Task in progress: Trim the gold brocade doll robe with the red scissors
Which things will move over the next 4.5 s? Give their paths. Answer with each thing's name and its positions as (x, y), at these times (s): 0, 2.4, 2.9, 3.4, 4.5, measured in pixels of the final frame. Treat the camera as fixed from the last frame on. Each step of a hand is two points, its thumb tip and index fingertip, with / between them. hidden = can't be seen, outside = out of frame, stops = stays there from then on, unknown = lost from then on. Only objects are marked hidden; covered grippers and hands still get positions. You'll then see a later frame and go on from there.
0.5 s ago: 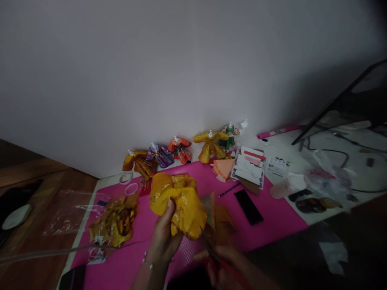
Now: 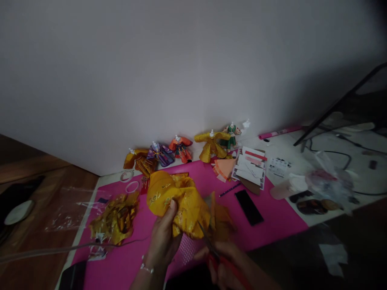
gold brocade robe fabric: (180, 204) (173, 206) (172, 205) (173, 208) (174, 208)
left hand: (177, 198)/(181, 191) (171, 200)/(170, 190) (170, 198)/(170, 189) (171, 201)/(173, 192) (174, 205)/(174, 196)

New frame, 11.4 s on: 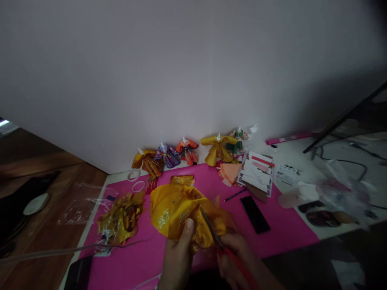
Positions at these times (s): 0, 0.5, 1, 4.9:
gold brocade robe fabric: (186, 213) (187, 214) (187, 213) (211, 228)
red-handled scissors: (220, 246) (219, 244) (219, 244) (228, 211)
left hand: (190, 216)/(191, 206) (191, 216)/(192, 206) (191, 217)/(192, 205) (203, 223)/(203, 201)
right hand: (211, 254)/(204, 262) (211, 235)/(198, 254) (211, 259)/(205, 270) (229, 207)/(213, 214)

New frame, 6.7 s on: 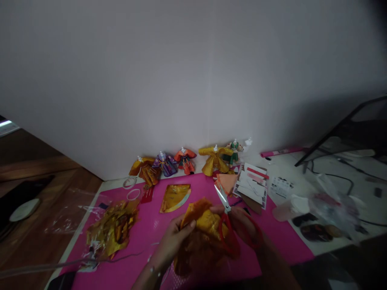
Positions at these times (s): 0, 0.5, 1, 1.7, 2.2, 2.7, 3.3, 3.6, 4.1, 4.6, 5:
red-handled scissors: (229, 213) (227, 214) (225, 232) (222, 263) (220, 256) (220, 256) stops
left hand: (199, 222)/(202, 216) (196, 223)/(202, 223) (187, 216)/(191, 216) (188, 217)/(192, 218) (193, 219)/(201, 220) (193, 223)/(199, 221) (193, 223)/(198, 222) (193, 223)/(197, 223) (191, 222)/(195, 223) (191, 222)/(195, 225) (191, 222)/(195, 227)

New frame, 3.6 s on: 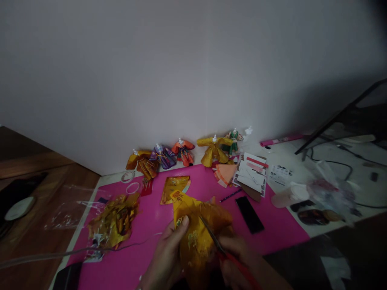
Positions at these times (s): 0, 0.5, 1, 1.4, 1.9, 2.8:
left hand: (193, 218)/(197, 217) (190, 217)/(195, 217) (190, 218)/(194, 219) (190, 217)/(194, 221) (189, 217)/(195, 220) (193, 221)/(200, 224)

